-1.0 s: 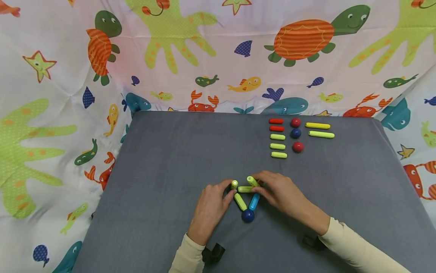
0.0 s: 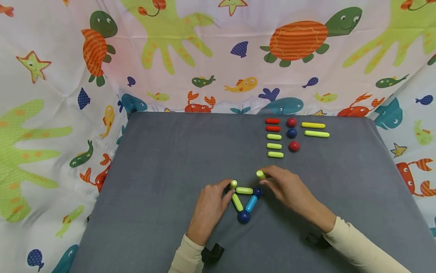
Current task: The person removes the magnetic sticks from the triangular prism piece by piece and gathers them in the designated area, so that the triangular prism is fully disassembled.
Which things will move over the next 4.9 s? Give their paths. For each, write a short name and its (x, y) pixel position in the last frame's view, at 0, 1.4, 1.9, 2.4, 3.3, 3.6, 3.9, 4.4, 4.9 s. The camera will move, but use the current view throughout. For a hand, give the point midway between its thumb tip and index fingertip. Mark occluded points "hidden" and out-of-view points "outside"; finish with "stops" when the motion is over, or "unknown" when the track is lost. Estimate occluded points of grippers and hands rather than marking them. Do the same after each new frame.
long lime green magnetic stick: (262, 176) (321, 144) stops
right hand: (261, 178) (319, 147) (316, 148) (296, 149) (236, 186) (233, 188) (233, 189) (236, 191) (243, 188)

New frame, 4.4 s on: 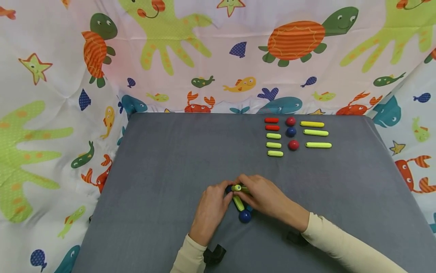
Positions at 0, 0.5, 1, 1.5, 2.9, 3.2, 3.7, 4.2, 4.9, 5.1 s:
short lime green magnetic stick: (236, 187) (242, 184) (259, 174) (274, 168) (275, 164) stops
right hand: (236, 190) (243, 187) (258, 176) (271, 170) (273, 165) (269, 166) (257, 191) stops

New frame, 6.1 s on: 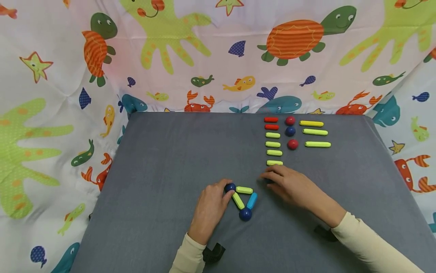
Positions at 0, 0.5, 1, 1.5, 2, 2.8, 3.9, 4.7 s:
dark blue magnetic ball: (268, 181) (290, 162) (294, 159) stops
short light blue magnetic stick: (251, 201) (251, 201) (251, 201) (251, 201) (251, 201) hidden hidden (270, 176)
short lime green magnetic stick: (244, 190) (244, 190) (244, 190) (244, 190) (244, 190) (244, 190) (238, 184) (237, 184)
dark blue magnetic ball: (245, 214) (245, 214) (245, 214) (245, 214) (245, 214) (245, 214) (253, 202) (252, 203)
right hand: (266, 182) (287, 165) (291, 160) (290, 159) (264, 186) (251, 207) (260, 199) (271, 178)

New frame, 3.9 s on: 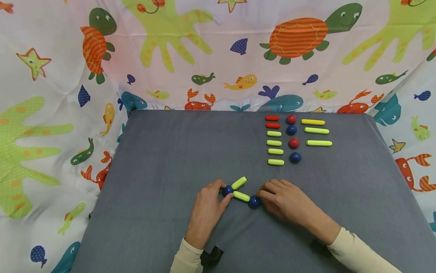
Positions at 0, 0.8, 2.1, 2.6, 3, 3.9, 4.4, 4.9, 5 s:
short lime green magnetic stick: (239, 183) (238, 183) (238, 183) (237, 184) (234, 186) hidden hidden (247, 180) (254, 176)
right hand: (261, 198) (273, 177) (266, 176) (240, 186) (235, 186) (234, 188) (235, 187) (248, 180) (253, 178)

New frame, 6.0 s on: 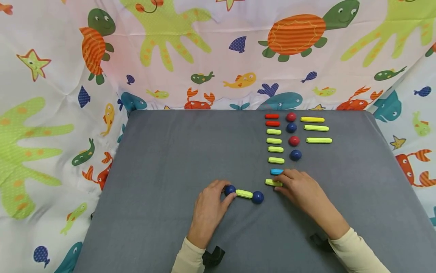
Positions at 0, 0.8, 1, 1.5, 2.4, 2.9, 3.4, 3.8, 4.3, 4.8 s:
short lime green magnetic stick: (274, 183) (281, 184) stops
dark blue magnetic ball: (258, 197) (258, 196) (258, 194) (257, 195) (257, 195) (275, 181) (300, 170) stops
right hand: (276, 185) (274, 188) (263, 192) (255, 196) (252, 195) (270, 182) (296, 168) (297, 169) (291, 168) (253, 187)

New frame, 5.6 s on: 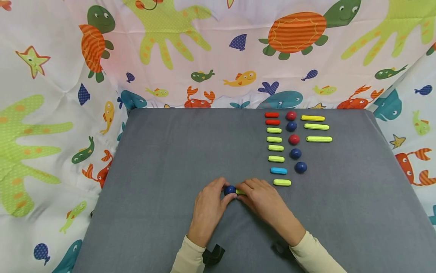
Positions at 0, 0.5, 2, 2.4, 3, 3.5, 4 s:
short lime green magnetic stick: (242, 192) (242, 192) (284, 197) (284, 198) (290, 199) stops
dark blue magnetic ball: (230, 190) (230, 190) (230, 190) (231, 189) (232, 191) (238, 191) (244, 191)
right hand: (238, 192) (238, 191) (279, 198) (276, 196) (243, 189) (231, 193) (244, 191)

